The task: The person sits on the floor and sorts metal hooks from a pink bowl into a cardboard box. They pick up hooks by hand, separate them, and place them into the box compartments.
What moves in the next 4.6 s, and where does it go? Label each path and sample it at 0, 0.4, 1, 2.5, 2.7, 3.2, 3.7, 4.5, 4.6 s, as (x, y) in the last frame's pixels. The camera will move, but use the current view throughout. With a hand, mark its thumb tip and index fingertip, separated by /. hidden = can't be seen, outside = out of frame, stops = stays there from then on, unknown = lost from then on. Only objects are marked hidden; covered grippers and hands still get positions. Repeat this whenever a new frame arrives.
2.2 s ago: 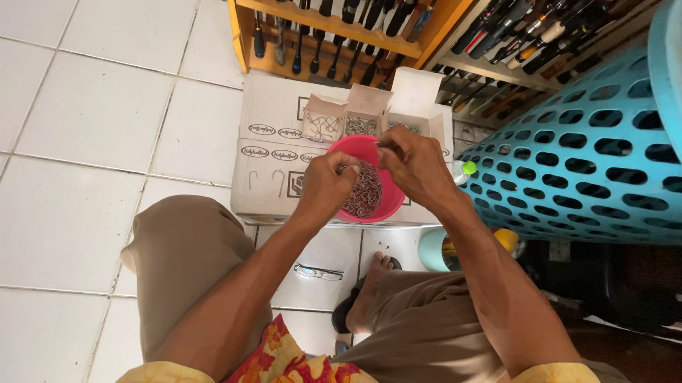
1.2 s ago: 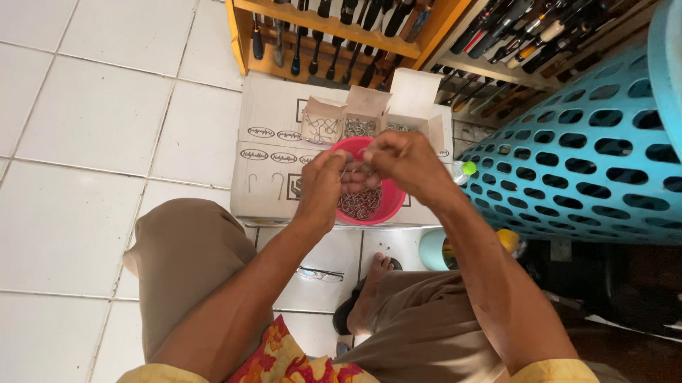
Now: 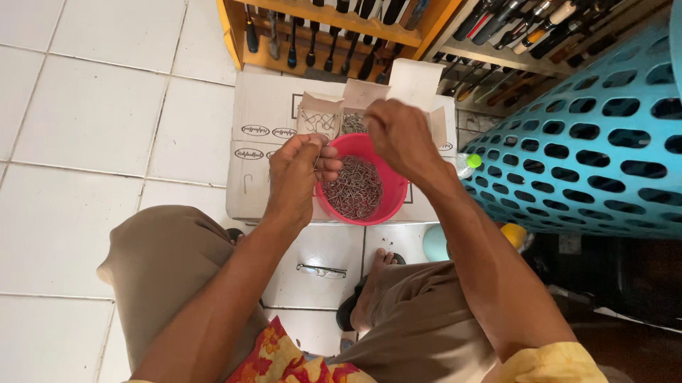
silver metal hook: (320, 163) hidden hidden (351, 170) (337, 172) (346, 184) (337, 172) (327, 162) (328, 161)
silver metal hook: hidden hidden (354, 169) (362, 162) (357, 164) (350, 189) (363, 148) hidden hidden
left hand: (317, 143)/(327, 142) (328, 153)/(338, 153) (330, 153)/(340, 152) (350, 166)/(360, 172) (332, 145)/(352, 159) (345, 149)/(364, 176) (336, 147)/(352, 163) (323, 144)/(340, 153) (322, 141)/(340, 151)
right hand: (369, 124)/(361, 122) (360, 200)/(355, 176) (363, 172)/(355, 173) (372, 158)/(363, 156) (371, 161)/(366, 166) (361, 180)/(355, 183) (385, 150)/(376, 155) (385, 115)/(380, 112) (381, 118)/(375, 114)

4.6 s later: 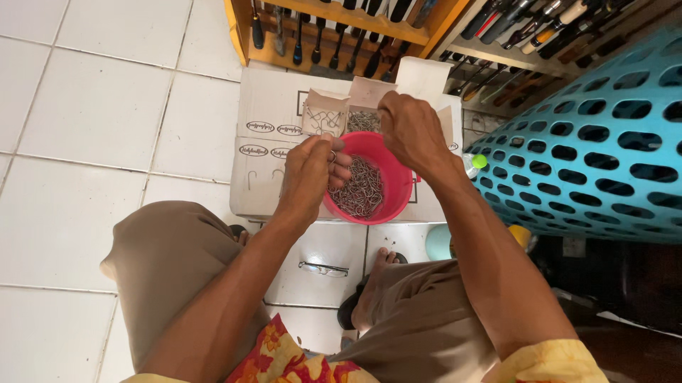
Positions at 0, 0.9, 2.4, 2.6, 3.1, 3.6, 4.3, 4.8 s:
silver metal hook: (331, 157) (339, 165) (361, 171) (360, 169) (350, 165) (338, 161) stops
silver metal hook: hidden hidden (368, 162) (368, 163) (361, 175) (357, 171) (344, 167) (345, 166)
left hand: (327, 137)/(344, 148) (337, 146)/(352, 154) (367, 170)/(365, 171) (365, 172)/(364, 169) (356, 155)/(362, 160) (327, 134)/(350, 148) (331, 141)/(355, 148) (330, 142)/(355, 146)
right hand: (386, 114)/(379, 111) (359, 185)/(363, 187) (371, 159)/(364, 151) (373, 158)/(367, 156) (365, 177)/(358, 169) (356, 169)/(350, 161) (345, 164)/(346, 164) (344, 162)/(345, 161)

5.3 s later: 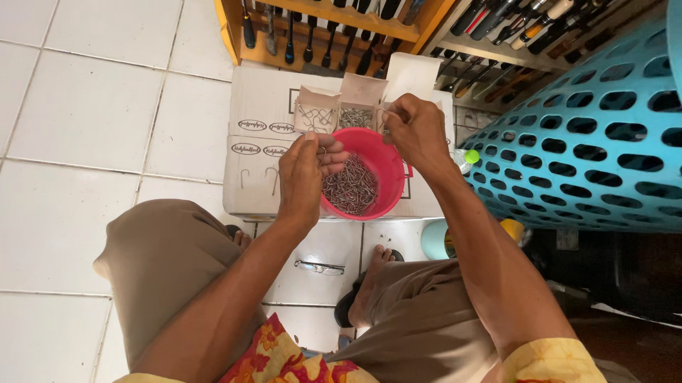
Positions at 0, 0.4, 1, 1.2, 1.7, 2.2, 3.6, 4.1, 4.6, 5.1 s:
silver metal hook: (322, 154) (318, 151) hidden hidden hidden hidden hidden (345, 179) (343, 172) (343, 184)
silver metal hook: hidden hidden hidden hidden hidden hidden (363, 158) (362, 152) (356, 163) (348, 182)
left hand: (310, 134)/(334, 142) (305, 132)/(330, 140) (318, 141)/(329, 135) (320, 145)/(328, 136) (329, 146)/(336, 139) (328, 146)/(338, 141) (356, 165)/(360, 161) (353, 163)/(358, 165) (335, 143)/(358, 159) (334, 142)/(363, 160)
right hand: (384, 118)/(384, 118) (381, 106)/(379, 105) (357, 165)/(356, 170) (357, 175)/(355, 173) (347, 181)/(349, 183) (364, 159)/(360, 162) (367, 154)/(365, 167) (373, 166)/(364, 157) (367, 167)/(361, 172) (357, 172)/(353, 175)

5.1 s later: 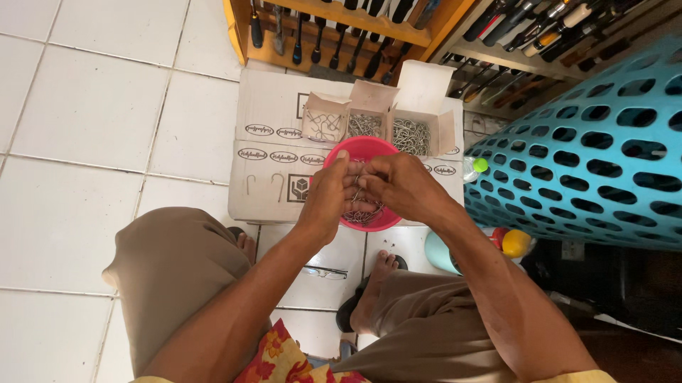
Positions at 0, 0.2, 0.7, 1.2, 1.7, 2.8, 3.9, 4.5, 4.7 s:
silver metal hook: (351, 195) (350, 191) (292, 141) (290, 140) (293, 141) (338, 178) hidden (350, 185) (349, 184)
silver metal hook: (356, 191) (355, 187) (360, 127) hidden hidden hidden hidden hidden hidden
silver metal hook: hidden hidden hidden hidden hidden (365, 178) (380, 179) (356, 188) (355, 188)
left hand: (343, 152)/(371, 170) (342, 153)/(369, 169) (284, 124)/(296, 118) (284, 122)/(295, 117) (287, 125)/(299, 120) (336, 157)/(353, 158) (340, 163)/(353, 155) (340, 149)/(368, 167) (339, 148)/(369, 167)
right hand: (365, 182)/(361, 185) (366, 177)/(361, 181) (363, 125)/(359, 122) (333, 115)/(327, 110) (359, 182)/(354, 181) (380, 172)/(364, 176) (398, 172)/(391, 177) (371, 180)/(360, 181) (371, 180)/(359, 181)

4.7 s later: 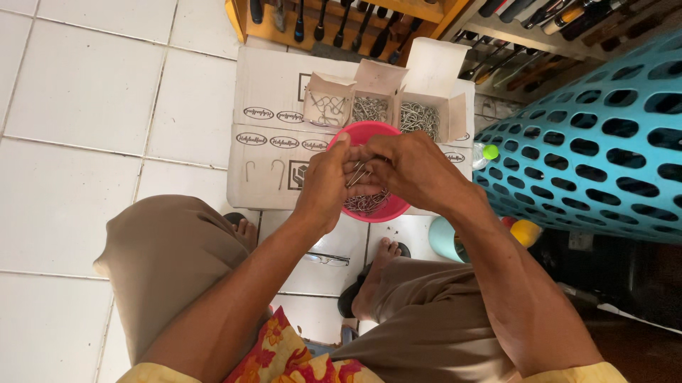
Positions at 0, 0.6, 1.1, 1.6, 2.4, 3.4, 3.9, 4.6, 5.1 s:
silver metal hook: (353, 172) (352, 171) (345, 169) (346, 170) (347, 172) (322, 145) (319, 147) (325, 145) (326, 148)
left hand: (343, 134)/(374, 154) (339, 133)/(372, 149) (333, 132)/(366, 144) (334, 134)/(367, 145) (335, 134)/(368, 148) (320, 134)/(333, 128) (316, 130)/(330, 124) (322, 131)/(335, 127) (325, 133)/(338, 128)
right hand: (376, 169)/(364, 170) (373, 165)/(359, 162) (367, 156)/(354, 156) (366, 158)/(356, 155) (371, 155)/(358, 158) (397, 97)/(392, 89) (376, 111)/(371, 112) (362, 178)/(362, 176) (366, 175)/(365, 175)

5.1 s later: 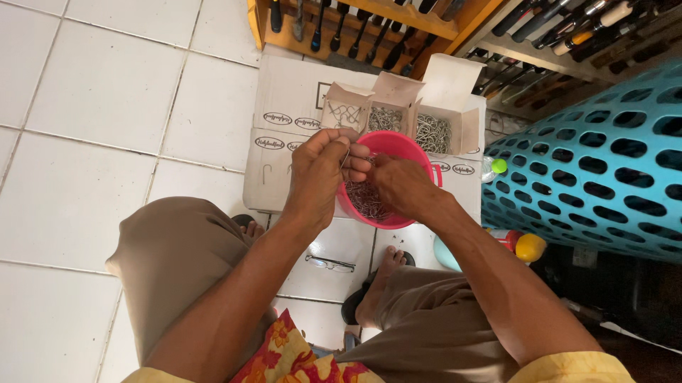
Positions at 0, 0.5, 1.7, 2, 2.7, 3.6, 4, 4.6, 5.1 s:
silver metal hook: (345, 155) (348, 156) hidden hidden (374, 179) (373, 179) (371, 179) (367, 178) (363, 173)
left hand: (345, 141)/(357, 137) (348, 141)/(362, 137) (382, 162)/(390, 165) (379, 163)/(387, 166) (384, 160)/(390, 167) (383, 159)/(390, 167) (382, 157)/(389, 165) (380, 154)/(386, 163) (374, 150)/(381, 158)
right hand: (379, 183)/(377, 183) (388, 175)/(381, 172) (396, 187)/(383, 174) (405, 169)/(400, 168) (407, 166)/(401, 173) (402, 168)/(397, 166) (397, 166)/(396, 155) (392, 169)/(388, 155) (400, 165)/(392, 163)

